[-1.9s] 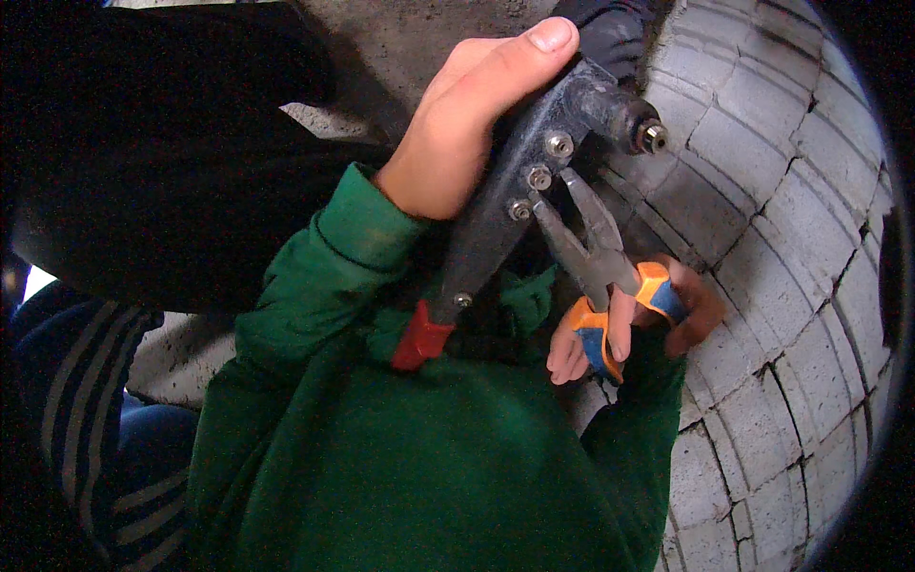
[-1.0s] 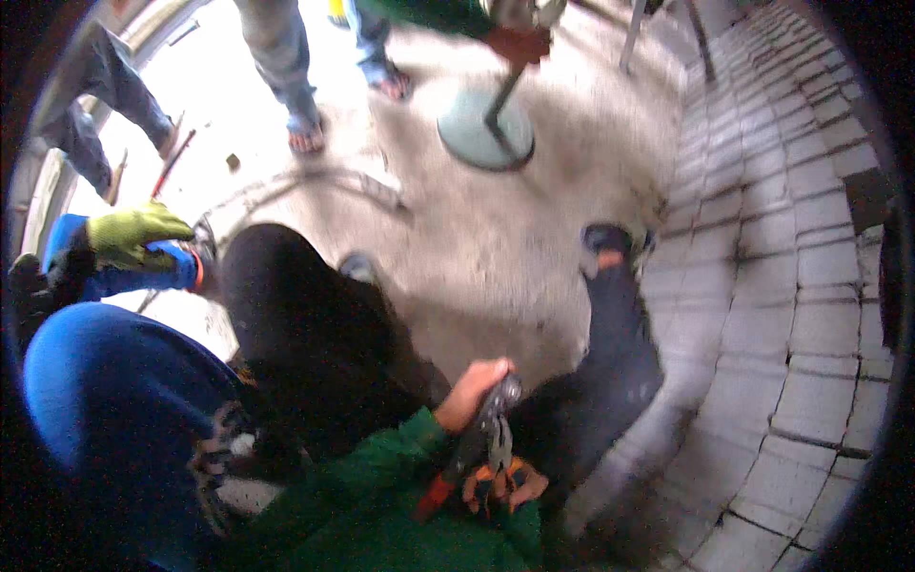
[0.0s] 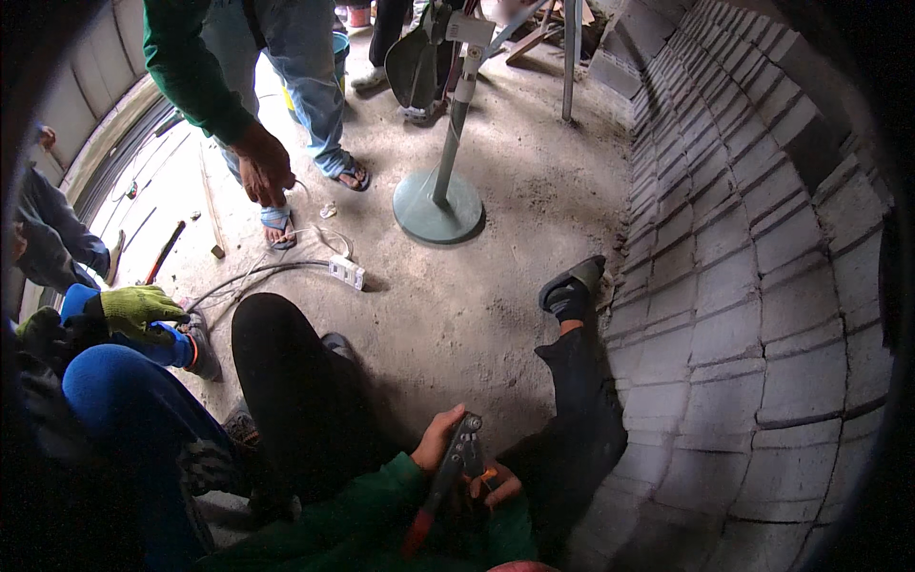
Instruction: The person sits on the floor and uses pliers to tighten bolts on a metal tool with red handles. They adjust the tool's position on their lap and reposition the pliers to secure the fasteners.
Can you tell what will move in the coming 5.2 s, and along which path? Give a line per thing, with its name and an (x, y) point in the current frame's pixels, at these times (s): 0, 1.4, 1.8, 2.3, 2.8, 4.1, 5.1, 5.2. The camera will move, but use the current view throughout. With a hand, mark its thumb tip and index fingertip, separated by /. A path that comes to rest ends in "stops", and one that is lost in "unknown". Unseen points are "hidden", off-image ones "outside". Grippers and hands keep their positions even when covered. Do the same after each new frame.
right hand: (495, 498)/(475, 482) (503, 489)/(470, 466) (498, 474)/(472, 465) (494, 481)/(478, 482) (493, 484)/(464, 462) (493, 486)/(461, 461) (487, 484)/(462, 471) (486, 483)/(468, 479)

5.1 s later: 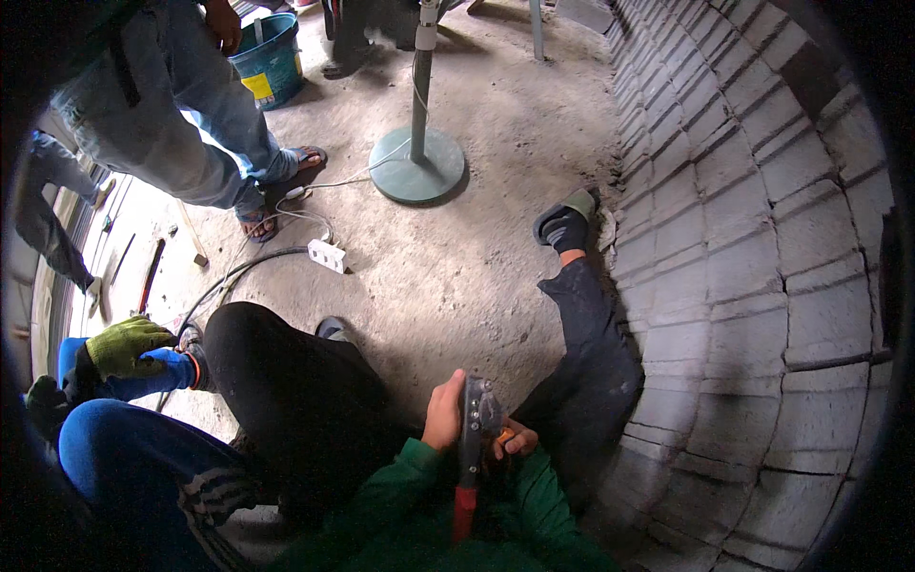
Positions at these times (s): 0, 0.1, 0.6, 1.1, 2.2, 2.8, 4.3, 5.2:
pliers with blue and orange handles: (499, 430) (499, 430) (504, 431) (507, 429) (478, 425) (483, 425) (481, 425) (477, 421)
left hand: (456, 368)/(481, 391) (456, 369)/(481, 391) (457, 374)/(475, 391) (465, 369)/(490, 389) (424, 366)/(454, 384) (430, 363)/(462, 381) (432, 366)/(464, 385) (448, 378)/(469, 371)
right hand: (510, 451)/(482, 440) (509, 450)/(489, 448) (510, 447)/(493, 446) (518, 448)/(496, 434) (471, 448)/(458, 435) (475, 447)/(463, 428) stops

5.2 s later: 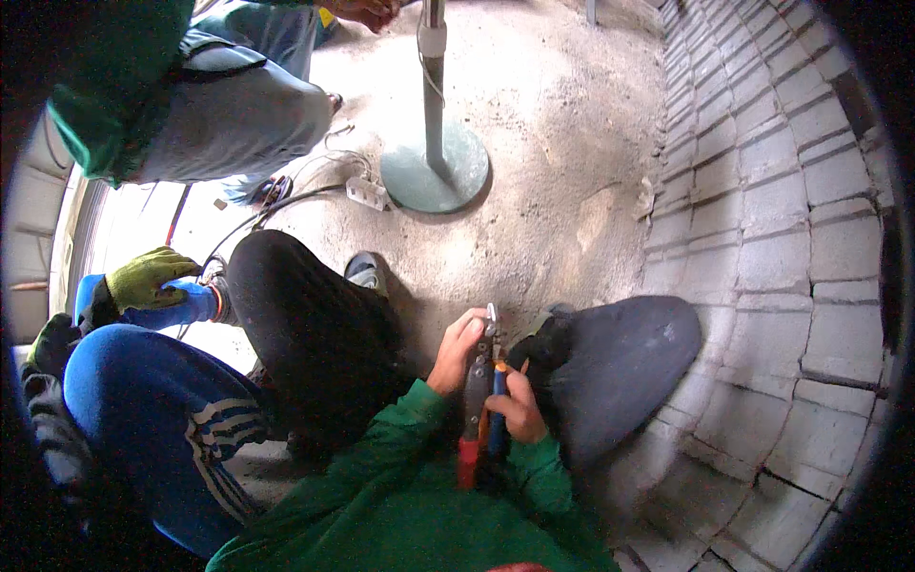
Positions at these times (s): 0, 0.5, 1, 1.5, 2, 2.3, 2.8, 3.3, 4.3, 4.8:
hand riveter with red handles: (475, 398) (388, 372) (342, 229) (403, 157) (405, 151) (410, 157) (411, 165) (415, 177) (379, 166) (383, 170)
pliers with blue and orange handles: (499, 369) (426, 317) (349, 172) (390, 123) (379, 151) (381, 159) (383, 150) (385, 141) (346, 135) (353, 136)
left hand: (477, 320)/(497, 317) (327, 235)/(436, 250) (250, 139)/(330, 123) (293, 78)/(341, 85) (354, 74)/(358, 84) (356, 75)/(362, 88) (308, 86)/(363, 91) (349, 88)/(370, 97) (304, 80)/(332, 82) (316, 81)/(347, 84)
right hand: (489, 397)/(481, 370) (509, 334)/(534, 319) (535, 289)/(540, 266) (533, 282)/(539, 257) (541, 285)/(543, 253) stops

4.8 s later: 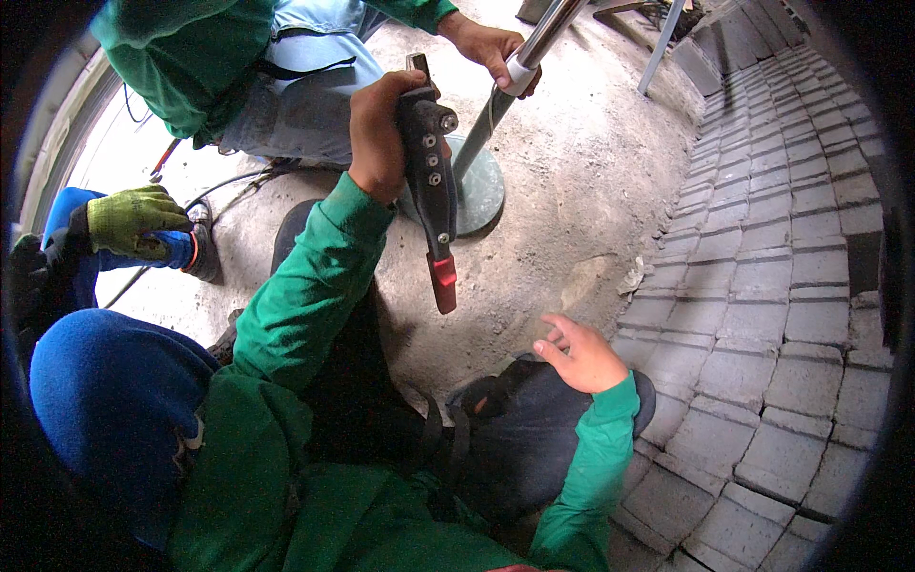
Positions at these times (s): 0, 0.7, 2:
hand riveter with red handles: (436, 200) (432, 225) (374, 150)
pliers with blue and orange handles: (417, 152) (450, 168) (359, 113)
left hand: (402, 76)/(430, 92) (397, 83)/(443, 107) (267, 86)/(302, 76)

